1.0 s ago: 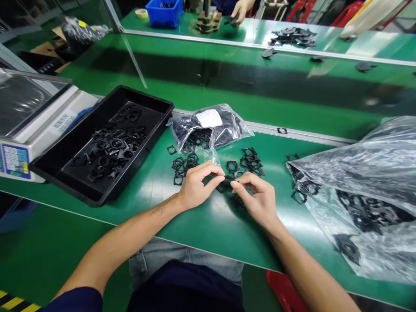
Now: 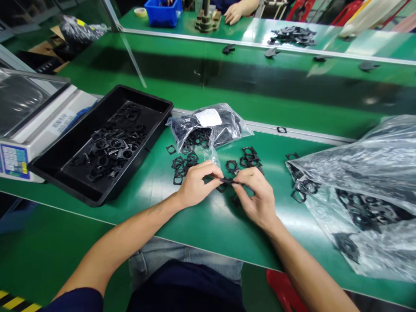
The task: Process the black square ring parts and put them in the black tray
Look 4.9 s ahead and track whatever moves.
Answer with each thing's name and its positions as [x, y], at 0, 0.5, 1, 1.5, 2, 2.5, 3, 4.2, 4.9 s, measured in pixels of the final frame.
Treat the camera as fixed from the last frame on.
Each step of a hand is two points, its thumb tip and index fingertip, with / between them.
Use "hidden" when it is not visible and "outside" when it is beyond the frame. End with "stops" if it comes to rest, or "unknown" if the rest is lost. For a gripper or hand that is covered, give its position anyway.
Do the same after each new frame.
left hand: [225, 177]/[221, 180] [228, 178]/[224, 177] [229, 182]/[227, 176] [230, 180]/[225, 176] [226, 182]/[228, 177] [229, 179]/[223, 175] [229, 177]/[223, 174] [227, 189]/[224, 185] [227, 177]/[223, 174]
right hand: [232, 181]/[231, 184] [230, 179]/[238, 182] [231, 177]/[240, 181] [231, 177]/[240, 181] [231, 179]/[227, 174] [227, 180]/[228, 184] [228, 183]/[228, 182] [229, 182]/[229, 189] [231, 180]/[228, 175]

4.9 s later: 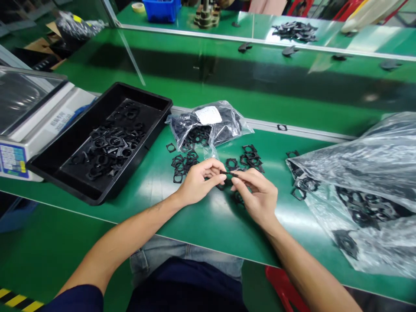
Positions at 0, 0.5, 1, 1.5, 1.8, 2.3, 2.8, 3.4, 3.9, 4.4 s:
black square ring part: [228, 174] [157, 137] hidden hidden hidden hidden hidden hidden hidden hidden
black square ring part: hidden hidden hidden [195, 170] [213, 175] [228, 174] [226, 180] [229, 180] [230, 173] [230, 174]
black square ring frame with tabs: hidden hidden hidden [244, 171] [238, 174] [234, 176] [228, 180] [231, 181] [231, 174] [231, 175]
left hand: [228, 175]/[224, 172] [151, 143]/[152, 139] [141, 148]/[144, 144] [194, 169]/[196, 169] [214, 171]/[213, 170] [226, 172]/[229, 172] [224, 173]/[227, 175] [224, 175]/[228, 176] [226, 173]/[223, 169] [227, 173]/[222, 173]
right hand: [231, 178]/[228, 173] [221, 186]/[218, 185] [223, 181]/[218, 183] [244, 168]/[240, 169] [238, 170]/[240, 169] [236, 171]/[239, 172] [231, 173]/[232, 176] [229, 179]/[233, 178] [234, 175]/[234, 176] [234, 177]/[235, 177]

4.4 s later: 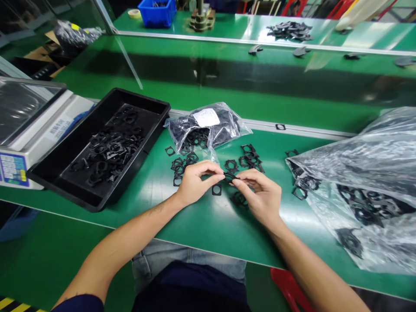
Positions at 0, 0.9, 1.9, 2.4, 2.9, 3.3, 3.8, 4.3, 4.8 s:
black square ring part: [229, 176] [232, 178] [227, 176] [228, 185] [228, 176] [227, 182] [224, 177] [225, 178] [224, 181]
black square ring frame with tabs: [230, 177] [233, 179] [228, 176] [229, 186] [229, 177] [227, 183] [224, 178] [226, 179] [224, 182]
left hand: [226, 175]/[222, 175] [225, 179]/[227, 179] [227, 176]/[222, 174] [228, 191]/[223, 186] [228, 178]/[222, 175] [228, 183]/[227, 180] [227, 178]/[218, 175] [227, 179]/[222, 175] [225, 181]/[224, 179]
right hand: [233, 179]/[234, 179] [237, 171]/[239, 174] [229, 180]/[231, 180] [229, 181]/[234, 182] [231, 177]/[232, 175] [226, 179]/[229, 173] [226, 179]/[226, 183] [227, 180]/[226, 188] [224, 183]/[227, 185]

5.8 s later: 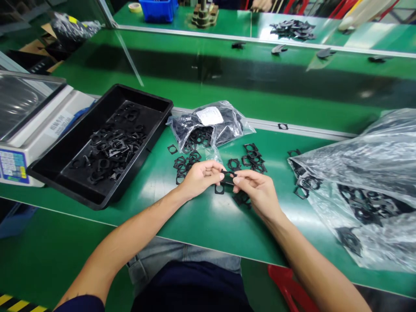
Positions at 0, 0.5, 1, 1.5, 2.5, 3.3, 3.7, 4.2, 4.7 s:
black square ring part: [228, 175] [225, 178] [229, 174] [115, 149] hidden hidden hidden hidden hidden
black square ring frame with tabs: [229, 176] [225, 179] [229, 175] [116, 150] hidden hidden hidden hidden hidden
black square ring part: [220, 189] [220, 189] [220, 189] [220, 187] [232, 181] [232, 171] stops
left hand: [227, 175]/[224, 172] [229, 176]/[219, 172] [224, 175]/[224, 169] [121, 151]/[127, 142] [230, 178]/[231, 177] [231, 169]/[224, 168] [226, 169]/[224, 169] stops
right hand: [231, 177]/[231, 175] [227, 185]/[226, 171] [235, 178]/[230, 176] [218, 190]/[215, 181] [229, 182]/[225, 182] [235, 174]/[234, 172] [234, 174]/[232, 171] stops

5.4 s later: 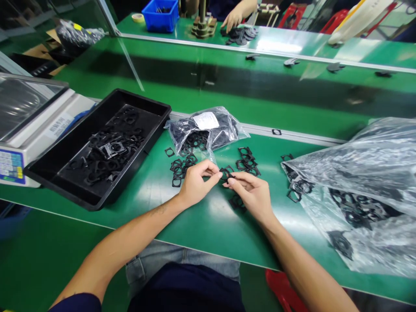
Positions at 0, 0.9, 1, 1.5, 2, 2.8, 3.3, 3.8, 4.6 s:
left hand: [221, 172]/[218, 174] [222, 173]/[221, 175] [220, 171]/[222, 172] [222, 173]/[222, 173] [224, 176]/[222, 178] [229, 183]/[226, 179] [231, 178]/[222, 176] [229, 179]/[225, 175] [228, 176]/[220, 172]
right hand: [227, 178]/[226, 176] [229, 177]/[225, 178] [228, 177]/[227, 180] [230, 177]/[231, 171] [230, 179]/[231, 181] [231, 180]/[236, 178] [229, 176]/[233, 176] [226, 179]/[231, 170] [227, 179]/[226, 179]

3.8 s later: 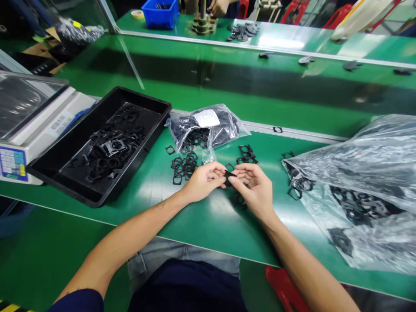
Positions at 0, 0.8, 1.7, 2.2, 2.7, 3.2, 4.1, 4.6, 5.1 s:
right hand: [227, 177]/[232, 168] [228, 177]/[227, 177] [228, 176]/[230, 181] [229, 177]/[230, 176] [228, 177]/[229, 176] [227, 178]/[229, 181] [230, 175]/[231, 176] stops

